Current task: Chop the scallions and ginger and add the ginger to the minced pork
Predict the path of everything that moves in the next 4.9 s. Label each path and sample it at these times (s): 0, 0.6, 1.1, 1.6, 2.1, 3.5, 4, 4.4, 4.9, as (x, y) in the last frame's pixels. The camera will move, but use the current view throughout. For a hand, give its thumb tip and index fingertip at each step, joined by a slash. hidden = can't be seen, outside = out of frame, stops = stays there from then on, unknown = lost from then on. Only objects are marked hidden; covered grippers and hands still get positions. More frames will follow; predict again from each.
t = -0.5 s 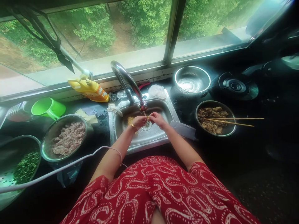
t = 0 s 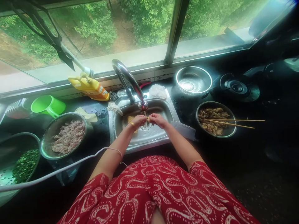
small piece of ginger: (148, 119) (147, 116) (147, 116) (150, 115) (150, 118) (148, 113) stops
right hand: (148, 118)/(149, 119) (147, 116)/(148, 116) (147, 114)/(149, 115) (150, 113)/(151, 116) (150, 116)/(151, 118) (149, 114)/(150, 112) (147, 115)/(149, 115) (150, 113)/(152, 112) (148, 114)/(150, 114)

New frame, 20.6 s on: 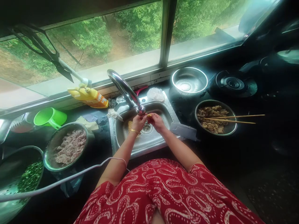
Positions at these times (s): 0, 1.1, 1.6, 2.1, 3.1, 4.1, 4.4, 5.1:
small piece of ginger: (149, 116) (145, 116) (147, 115) (145, 118) (128, 123) hidden hidden hidden
steel cleaver: (184, 131) (184, 131) (184, 131) (184, 131) (143, 122) (155, 126) (155, 136) outside
left hand: (147, 116)/(147, 116) (142, 115)/(142, 115) (149, 116)/(148, 116) (147, 113)/(145, 116) (130, 120)/(128, 118) unknown
right hand: (151, 113)/(150, 115) (148, 116)/(149, 116) (150, 115)/(149, 114) (154, 118)/(152, 116) (155, 122)/(154, 123) (171, 137)/(168, 133) (164, 138)/(162, 132) outside

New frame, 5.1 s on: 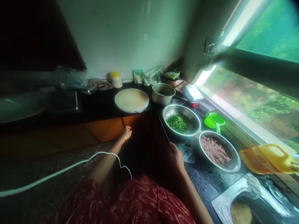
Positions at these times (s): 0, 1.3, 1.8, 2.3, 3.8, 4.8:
steel cleaver: (165, 132) (129, 93) (123, 94) (122, 95) stops
right hand: (170, 150)/(169, 144) (133, 100)/(135, 103) (131, 101)/(131, 102) (131, 102)/(129, 102) stops

